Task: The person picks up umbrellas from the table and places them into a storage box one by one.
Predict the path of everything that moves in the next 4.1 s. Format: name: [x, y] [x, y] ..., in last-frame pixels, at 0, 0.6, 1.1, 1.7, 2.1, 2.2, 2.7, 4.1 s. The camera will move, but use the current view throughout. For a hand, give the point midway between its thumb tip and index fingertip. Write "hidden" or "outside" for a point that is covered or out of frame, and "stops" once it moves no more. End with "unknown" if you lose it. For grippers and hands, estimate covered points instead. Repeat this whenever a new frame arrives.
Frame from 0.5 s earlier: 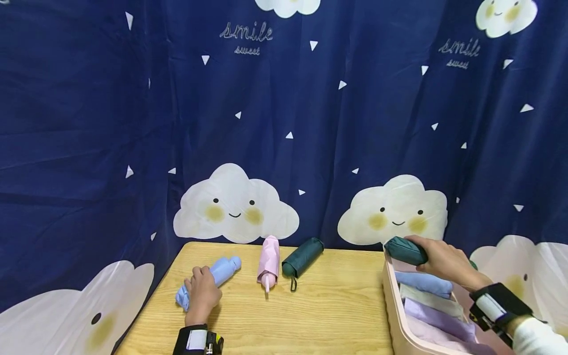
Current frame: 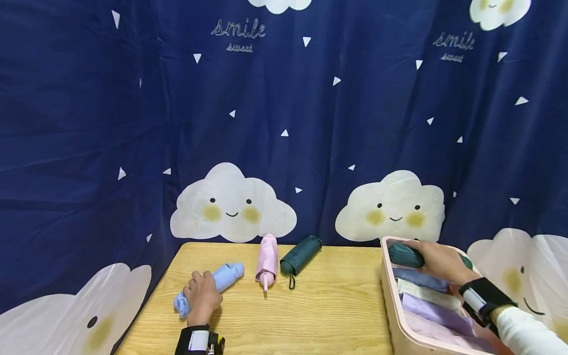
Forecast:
dark green folded umbrella: [426, 258] [415, 263] [414, 266] [434, 268] stops
light blue folded umbrella: [210, 286] [216, 290] [232, 283] [263, 272] [294, 275] [300, 277] [311, 282] [371, 285]
left hand: [216, 288] [220, 289] [236, 283] [272, 259] [297, 257] [302, 259] [317, 264] [315, 262]
right hand: [405, 256] [408, 257] [406, 251] [359, 247] [326, 264] [322, 266] [307, 278] [349, 267]

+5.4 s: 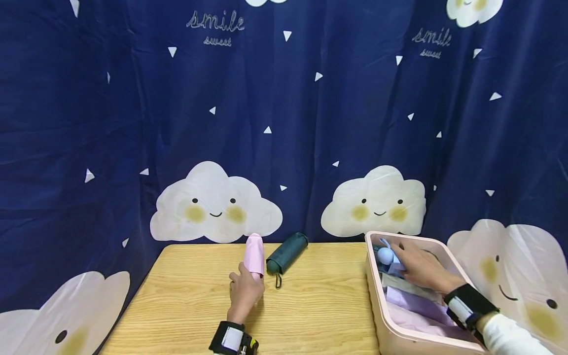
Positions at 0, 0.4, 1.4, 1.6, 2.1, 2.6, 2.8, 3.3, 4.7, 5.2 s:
light blue folded umbrella: [406, 266] [406, 269] [399, 272] [426, 276] stops
pink folded umbrella: [254, 257] [255, 257] [253, 258] [252, 260] [247, 278] [272, 286] [284, 292] [297, 299] [407, 264] [410, 276]
left hand: [254, 271] [257, 273] [254, 279] [254, 277] [243, 264] [258, 266] [266, 270] [290, 283] [281, 263] [284, 253]
right hand: [392, 258] [391, 266] [378, 256] [371, 256] [345, 265] [311, 283] [301, 286] [296, 298] [401, 268] [407, 279]

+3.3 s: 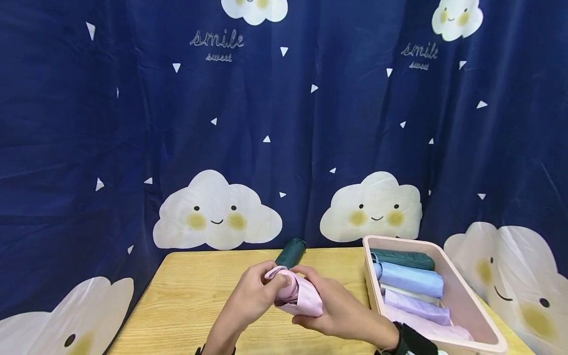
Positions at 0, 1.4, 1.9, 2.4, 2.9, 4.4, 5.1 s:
pink folded umbrella: [296, 292] [403, 258] [407, 271] [408, 278] [410, 279] hidden [424, 273]
dark green folded umbrella: [289, 255] [289, 255] [291, 257] [291, 255] [291, 255] [320, 269] [351, 263]
left hand: [290, 282] [281, 266] [284, 257] [289, 261] [287, 264] [313, 275] [349, 274]
right hand: [295, 296] [397, 268] [404, 280] [399, 286] [404, 285] [354, 264] [354, 242]

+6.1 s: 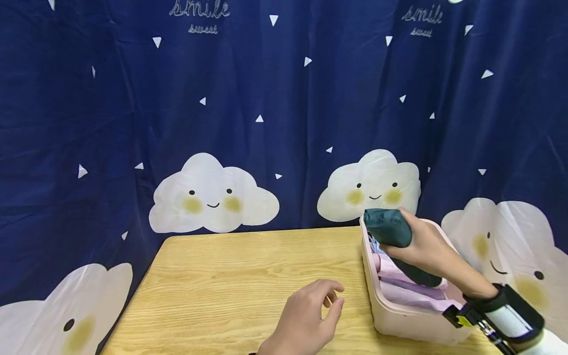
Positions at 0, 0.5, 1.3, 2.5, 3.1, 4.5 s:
dark green folded umbrella: [400, 236] [400, 236] [400, 236] [400, 236] [325, 240] hidden
light blue folded umbrella: [407, 245] [407, 245] [407, 245] [407, 245] [327, 258] hidden
pink folded umbrella: [395, 270] [395, 270] [395, 270] [395, 270] [336, 276] hidden
dark green folded umbrella: [401, 246] [409, 268] [415, 288] [415, 290] [369, 285] hidden
pink plastic storage box: [422, 276] [422, 276] [422, 276] [416, 276] [360, 277] hidden
left hand: [345, 295] [326, 294] [317, 293] [314, 289] [310, 277] unknown
right hand: [385, 235] [397, 268] [399, 277] [376, 293] [348, 313] unknown

